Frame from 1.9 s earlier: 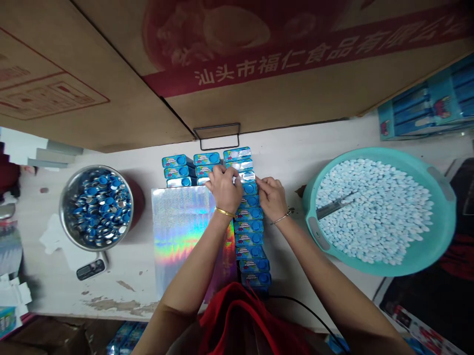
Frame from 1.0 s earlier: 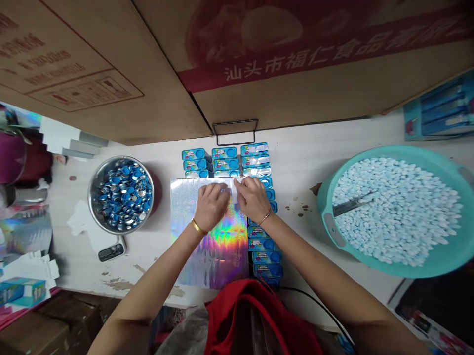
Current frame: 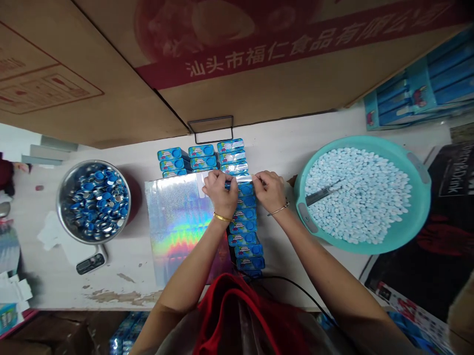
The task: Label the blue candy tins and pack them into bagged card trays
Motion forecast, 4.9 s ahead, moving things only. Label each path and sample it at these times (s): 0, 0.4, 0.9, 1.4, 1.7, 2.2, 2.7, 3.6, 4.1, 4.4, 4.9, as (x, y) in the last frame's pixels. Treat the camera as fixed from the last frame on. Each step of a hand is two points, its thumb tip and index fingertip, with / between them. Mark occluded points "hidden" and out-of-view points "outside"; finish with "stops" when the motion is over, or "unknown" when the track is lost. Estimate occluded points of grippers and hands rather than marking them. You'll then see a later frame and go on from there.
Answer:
holographic sticker sheet: (185, 228) (185, 228) (191, 233) (193, 232) (193, 239) (191, 235) stops
holographic sticker strip: hidden hidden hidden hidden hidden (190, 189) (205, 209) (245, 191) (241, 194) stops
left hand: (234, 179)/(233, 182) (236, 178)/(230, 178) (192, 178)/(195, 171) (195, 187)/(197, 184) (190, 181)/(191, 185) (192, 198)/(193, 196) (197, 207)/(189, 212) (237, 191)/(230, 186) (183, 184)/(187, 177) (186, 184)/(193, 179) (189, 187)/(195, 187)
right hand: (253, 177)/(253, 183) (253, 184)/(247, 180) (209, 190)/(206, 180) (205, 189)/(204, 179) (199, 185)/(198, 178) (195, 178)/(199, 182) (216, 207)/(214, 207) (257, 192)/(253, 186) (210, 192)/(207, 181) (197, 189)/(195, 179) (197, 189)/(196, 180)

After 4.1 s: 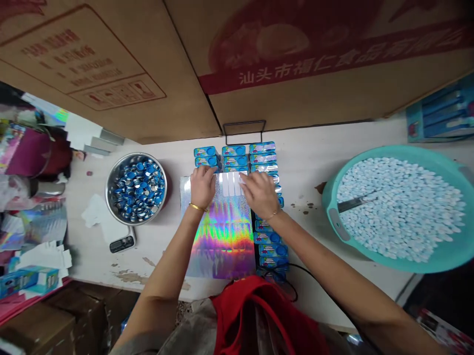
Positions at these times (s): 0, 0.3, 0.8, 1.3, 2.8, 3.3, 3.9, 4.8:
holographic sticker strip: hidden hidden (221, 184) (235, 204) (271, 203) stops
holographic sticker strip: hidden hidden hidden hidden hidden (214, 184) (259, 225) (275, 213)
left hand: (216, 176)/(220, 170) (218, 177)/(224, 174) (221, 180)/(225, 180) (227, 212)/(219, 215) (211, 176)/(214, 170) (214, 185)/(216, 184) (252, 222)/(244, 224) (271, 213)/(265, 210)
right hand: (243, 185)/(240, 175) (228, 182)/(226, 173) (228, 183)/(226, 175) (258, 199)/(242, 198) (226, 185)/(224, 174) (221, 180)/(221, 172) (270, 225)/(270, 231) (288, 223)/(280, 212)

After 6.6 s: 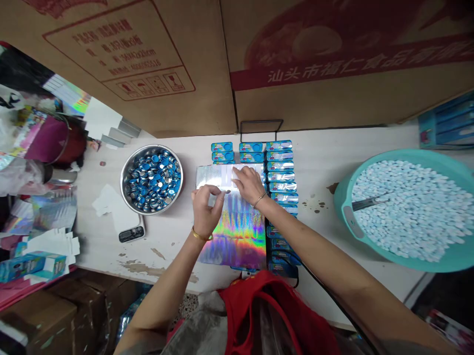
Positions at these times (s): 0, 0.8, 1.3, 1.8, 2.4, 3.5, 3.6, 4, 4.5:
holographic sticker sheet: (231, 216) (235, 213) (235, 213) (230, 217) (229, 216) (231, 212) (231, 212) (231, 212) (224, 225)
holographic sticker strip: (225, 192) (293, 218) (290, 218) hidden hidden (294, 223) (294, 223) (294, 223) hidden
holographic sticker strip: hidden hidden hidden hidden (218, 177) (291, 230) (290, 230) (288, 231) hidden
left hand: (224, 193)/(221, 196) (283, 218)/(283, 222) (283, 219)/(279, 214) (214, 167)/(217, 163) (217, 179)/(216, 180) (281, 229)/(279, 232) (281, 228)/(278, 229) (279, 227)/(277, 226) (210, 172)/(208, 175)
right hand: (233, 177)/(231, 170) (308, 221)/(307, 229) (304, 228)/(295, 224) (230, 179)/(226, 170) (227, 177)/(225, 169) (305, 233)/(303, 238) (303, 232)/(301, 236) (299, 236)/(293, 234) (230, 186)/(228, 175)

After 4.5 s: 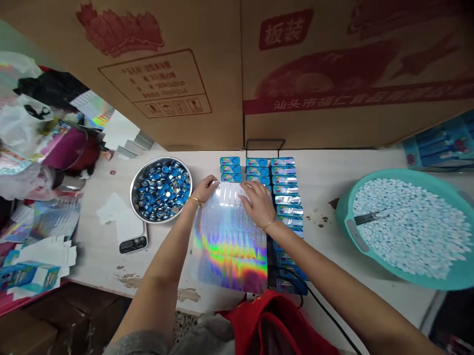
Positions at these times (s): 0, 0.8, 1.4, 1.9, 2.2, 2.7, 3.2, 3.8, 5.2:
holographic sticker sheet: (232, 235) (242, 235) (246, 225) (246, 225) (246, 225) (246, 225) (242, 227) (238, 235) (238, 228)
holographic sticker strip: hidden (219, 187) (233, 217) (320, 272) (318, 263) (311, 259) hidden hidden hidden
left hand: (220, 182)/(217, 185) (219, 188)/(225, 185) (227, 219)/(220, 223) (301, 262)/(295, 265) (297, 253)/(295, 257) (295, 252)/(286, 242) (224, 181)/(224, 172) (214, 185)/(216, 182) (212, 193)/(210, 175)
right hand: (240, 194)/(238, 184) (226, 180)/(228, 187) (257, 201)/(242, 198) (329, 264)/(327, 271) (324, 257)/(322, 261) (319, 258)/(312, 252) (295, 222)/(292, 211) (220, 183)/(220, 189) (226, 176)/(226, 182)

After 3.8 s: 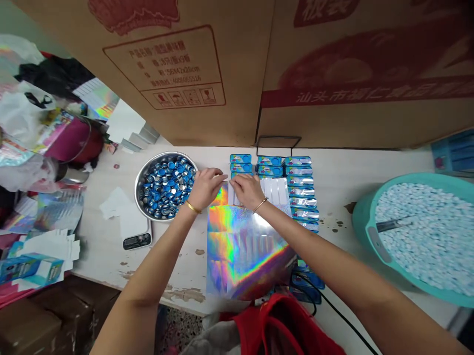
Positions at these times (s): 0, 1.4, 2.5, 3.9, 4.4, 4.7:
holographic sticker sheet: (249, 238) (249, 230) (256, 223) stops
holographic sticker strip: hidden (221, 185) outside (331, 297) (345, 321) (345, 322)
left hand: (225, 183)/(227, 180) (222, 192)/(222, 173) outside/(339, 304) (320, 277)/(306, 252) (340, 317)/(324, 313) (341, 319)/(325, 313)
right hand: (231, 181)/(231, 188) (237, 174)/(236, 180) outside/(373, 347) (332, 272)/(335, 254) (370, 337)/(352, 327) (375, 312)/(338, 303)

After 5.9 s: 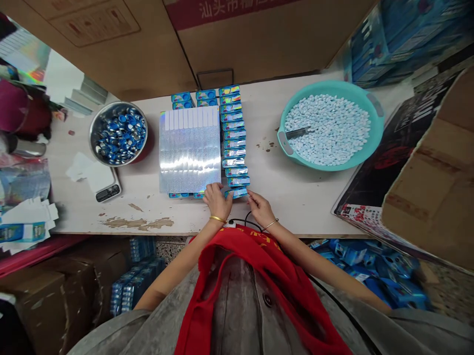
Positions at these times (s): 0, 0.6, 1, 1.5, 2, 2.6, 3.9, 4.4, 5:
holographic sticker sheet: (190, 150) (190, 150) (190, 150) (190, 150) (190, 150) (190, 166) stops
row of blue candy tins: (234, 138) (227, 147) (228, 145) (240, 144) (262, 143) stops
holographic sticker strip: hidden hidden hidden hidden hidden (162, 118) (143, 113) (184, 96) (203, 94)
left hand: (230, 192)/(223, 188) (236, 202)/(238, 167) (236, 194)/(239, 165) (243, 193)/(251, 163) (268, 182)/(270, 150) (162, 118)/(163, 111) (137, 110)/(132, 114) (179, 95)/(175, 100) (195, 94)/(195, 96)
right hand: (250, 198)/(243, 192) (223, 101)/(228, 82) (217, 105)/(217, 94) (230, 104)/(231, 92) (248, 100)/(253, 87) (166, 118)/(164, 113) (159, 104)/(161, 112) (190, 90)/(196, 103) (210, 92)/(213, 100)

